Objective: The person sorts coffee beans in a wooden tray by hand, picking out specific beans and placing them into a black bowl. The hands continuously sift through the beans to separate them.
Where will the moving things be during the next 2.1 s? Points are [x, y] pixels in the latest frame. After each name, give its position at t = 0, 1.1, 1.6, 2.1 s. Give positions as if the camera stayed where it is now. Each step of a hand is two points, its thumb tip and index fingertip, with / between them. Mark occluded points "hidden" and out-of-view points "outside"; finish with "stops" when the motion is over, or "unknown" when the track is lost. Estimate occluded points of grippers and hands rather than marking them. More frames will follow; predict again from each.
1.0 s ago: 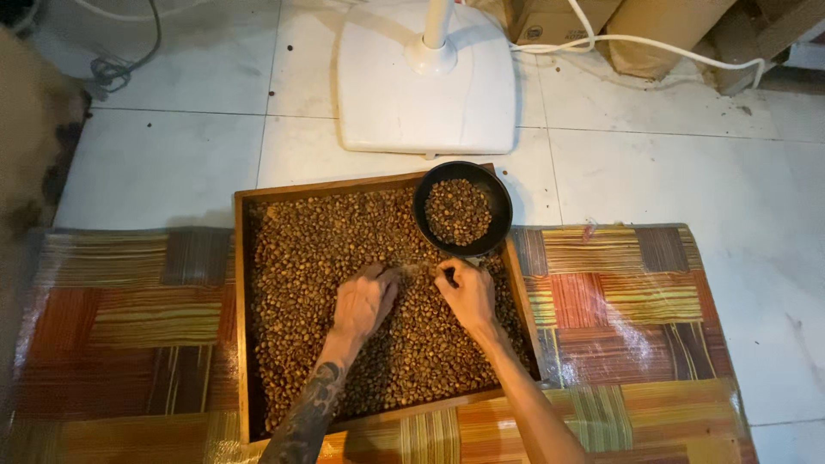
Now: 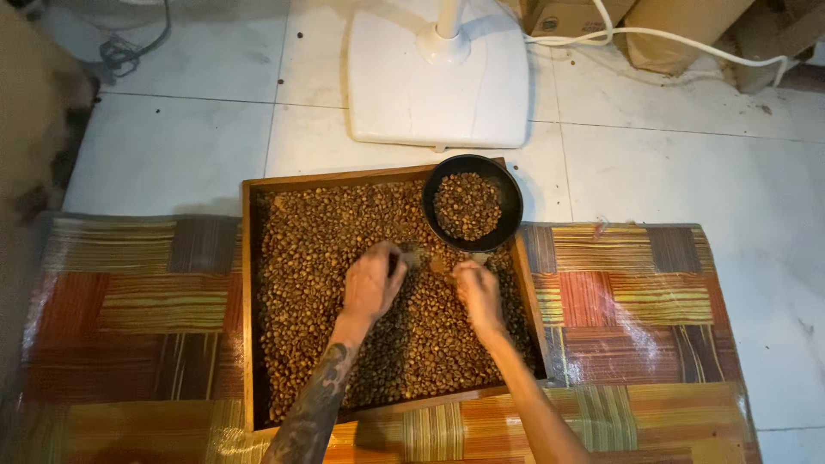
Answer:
left hand: [400, 257]/[397, 261] [450, 317]/[445, 321] [380, 315]/[339, 273] [353, 275]/[328, 246]
right hand: [455, 274]/[452, 279] [451, 294]/[429, 298] [488, 263]/[490, 237] [416, 306]/[421, 267]

